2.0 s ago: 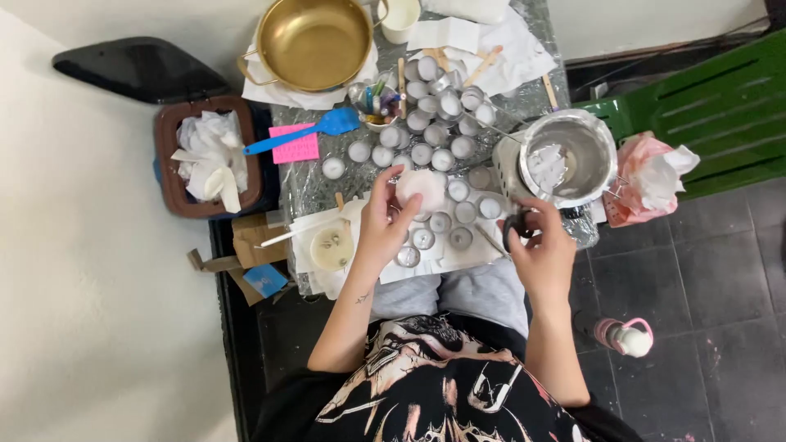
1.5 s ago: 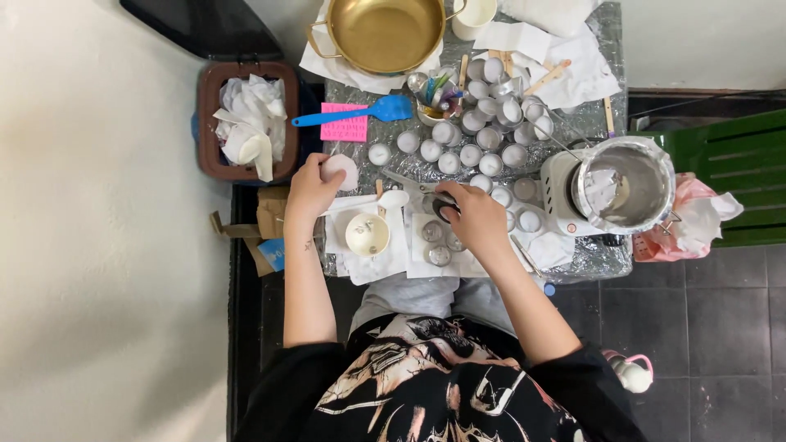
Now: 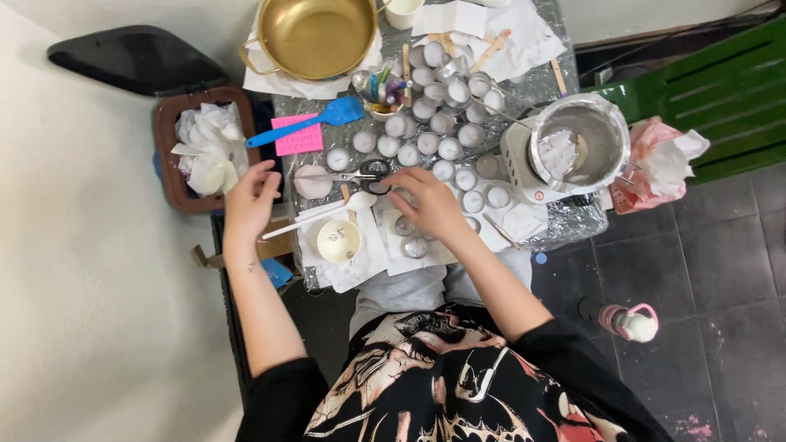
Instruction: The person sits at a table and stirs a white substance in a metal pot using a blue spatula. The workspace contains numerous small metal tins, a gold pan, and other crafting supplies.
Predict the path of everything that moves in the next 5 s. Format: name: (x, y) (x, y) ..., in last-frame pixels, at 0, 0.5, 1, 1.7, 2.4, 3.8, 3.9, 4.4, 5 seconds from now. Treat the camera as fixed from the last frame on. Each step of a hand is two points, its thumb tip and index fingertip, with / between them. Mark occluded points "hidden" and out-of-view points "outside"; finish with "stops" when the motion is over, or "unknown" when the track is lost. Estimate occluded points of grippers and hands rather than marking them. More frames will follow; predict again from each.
black-handled scissors: (356, 177) (385, 182) stops
blue spatula: (312, 122) (321, 120) (308, 128) (468, 206) (471, 207) (548, 222) (526, 224) (582, 202) (669, 184)
left hand: (279, 178)/(274, 165) (289, 150)/(286, 128) (268, 147)/(265, 133) (426, 240)/(420, 227) (440, 246)/(434, 236) (510, 279)/(513, 262) (514, 283)/(525, 263) (533, 277)/(537, 283) (500, 284)/(496, 272)
right hand: (392, 196)/(386, 184) (562, 221)/(569, 215) (565, 211)/(586, 204) (571, 208)/(566, 212) (581, 205)/(555, 218) (524, 266)/(516, 249) (519, 266)/(512, 249) (582, 243)/(591, 226) (690, 181)/(704, 181)

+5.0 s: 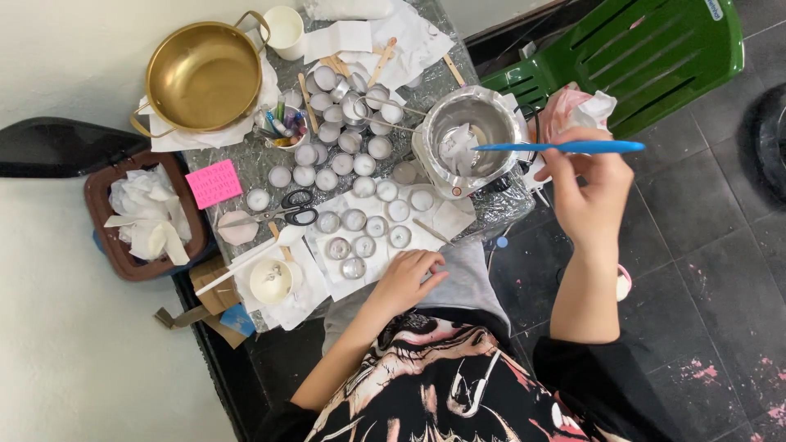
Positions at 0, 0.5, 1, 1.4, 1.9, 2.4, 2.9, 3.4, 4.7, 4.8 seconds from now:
blue spatula: (559, 147) (510, 143) (523, 155) (520, 149) (505, 164) (534, 159) (520, 170) (526, 158) (515, 150) (501, 158)
steel melting pot with wire handle: (472, 136) (472, 136) (472, 136) (472, 146) (471, 146) (464, 148) (467, 150) (468, 149) (472, 152) (474, 151)
left hand: (445, 276)/(440, 265) (441, 274)/(435, 265) (388, 157)/(381, 123) (384, 170)/(388, 145) (422, 211)/(398, 177) (422, 215)/(403, 186) (428, 220)/(407, 192) stops
right hand: (573, 141)/(586, 139) (521, 146)/(523, 136) (529, 155)/(526, 151) (531, 152)/(530, 147) (519, 167)/(517, 162) (526, 161)/(523, 158) (538, 161)/(535, 158) (536, 160)/(535, 152) (526, 159)/(526, 152) (521, 158)/(521, 149)

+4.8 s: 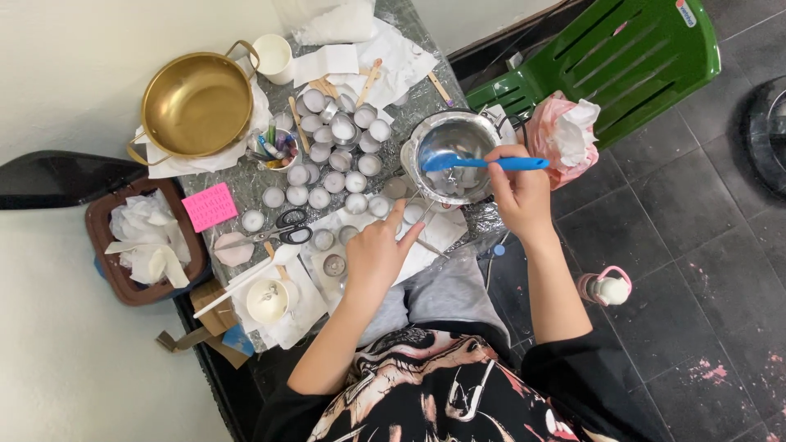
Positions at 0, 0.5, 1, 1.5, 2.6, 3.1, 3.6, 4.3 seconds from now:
blue spatula: (484, 162) (487, 165) (514, 153) (513, 150) (504, 151) (519, 156) (509, 157) (510, 171)
left hand: (420, 226)/(400, 201) (422, 225)/(401, 201) (428, 227)/(405, 204) (429, 225)/(405, 204) (422, 211)/(399, 190) (427, 211)/(405, 189) (430, 216)/(409, 193) (420, 217)/(411, 185)
right hand: (503, 162)/(502, 153) (497, 159)/(505, 158) (505, 152)/(515, 154) (515, 143)/(522, 144) (496, 153)/(496, 151) (526, 128)/(515, 146) (505, 139)/(515, 152) (508, 153)/(515, 164)

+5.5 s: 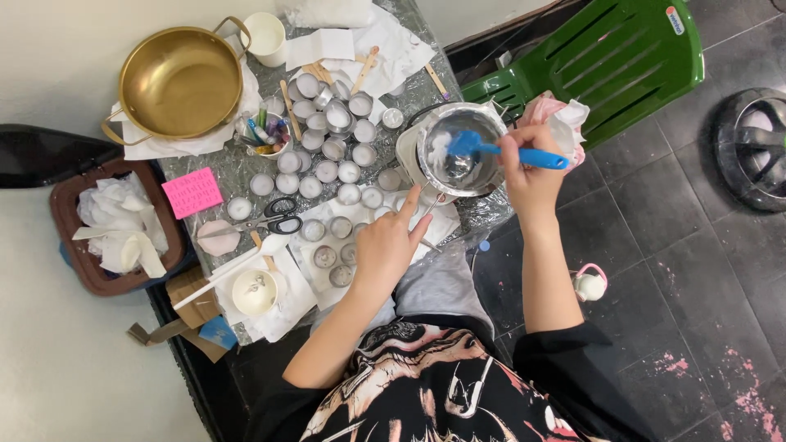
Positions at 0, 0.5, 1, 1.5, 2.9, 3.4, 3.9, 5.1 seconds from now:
blue spatula: (505, 151) (491, 166) (516, 150) (521, 161) (509, 133) (520, 153) (497, 149) (497, 146)
left hand: (428, 218)/(415, 184) (429, 217)/(415, 184) (429, 217)/(416, 184) (429, 218)/(417, 184) (428, 220)/(415, 184) (430, 219)/(416, 185) (430, 220)/(417, 186) (449, 226)/(423, 192)
right hand: (511, 134)/(516, 144) (497, 150)/(502, 153) (500, 137)/(508, 144) (538, 128)/(532, 145) (490, 118)/(493, 129) (545, 115)/(529, 146) (485, 131)/(484, 146) (497, 116)/(491, 135)

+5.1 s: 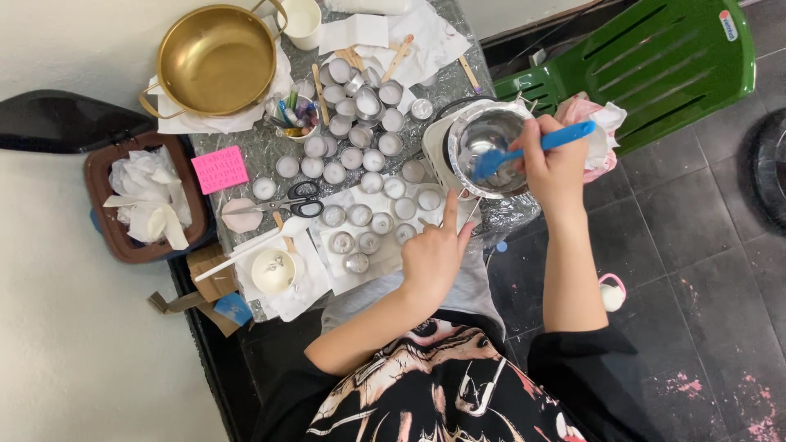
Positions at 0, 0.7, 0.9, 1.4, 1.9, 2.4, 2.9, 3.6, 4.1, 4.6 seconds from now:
blue spatula: (531, 147) (552, 143) (531, 142) (548, 136) (533, 147) (551, 133) (529, 144) (537, 147) (566, 154) (541, 125)
left hand: (471, 225)/(448, 189) (472, 227)/(450, 190) (472, 227)/(450, 190) (472, 226)/(450, 191) (473, 226)/(451, 190) (472, 226)/(451, 191) (472, 224)/(451, 191) (472, 225)/(451, 193) (449, 214)/(436, 182) (443, 202)/(435, 168)
right hand: (533, 116)/(524, 135) (539, 118)/(529, 142) (540, 113)/(536, 126) (537, 112)/(529, 133) (533, 118)/(527, 135) (538, 111)/(531, 130) (530, 115)/(524, 131) (531, 121)/(528, 141) (549, 149)/(566, 140) (537, 118)/(545, 117)

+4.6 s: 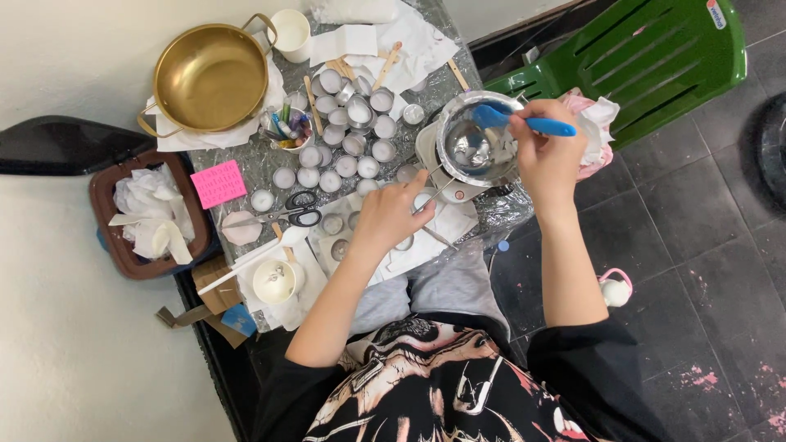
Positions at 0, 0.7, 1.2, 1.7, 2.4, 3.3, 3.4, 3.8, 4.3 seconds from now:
blue spatula: (522, 122) (540, 128) (532, 130) (543, 145) (519, 153) (513, 122) (502, 125) (485, 121) (547, 126)
left hand: (432, 203)/(424, 170) (438, 199)/(418, 172) (433, 201)/(414, 202) (435, 200)/(411, 208) (440, 213)/(422, 189) (442, 220)/(434, 182) stops
right hand: (517, 115)/(525, 113) (528, 128)/(533, 123) (523, 144)/(523, 135) (539, 123)/(534, 134) (525, 136)/(542, 133) (511, 102)/(510, 108) (515, 99)/(513, 104) (499, 93)/(498, 100) (552, 106)/(550, 109)

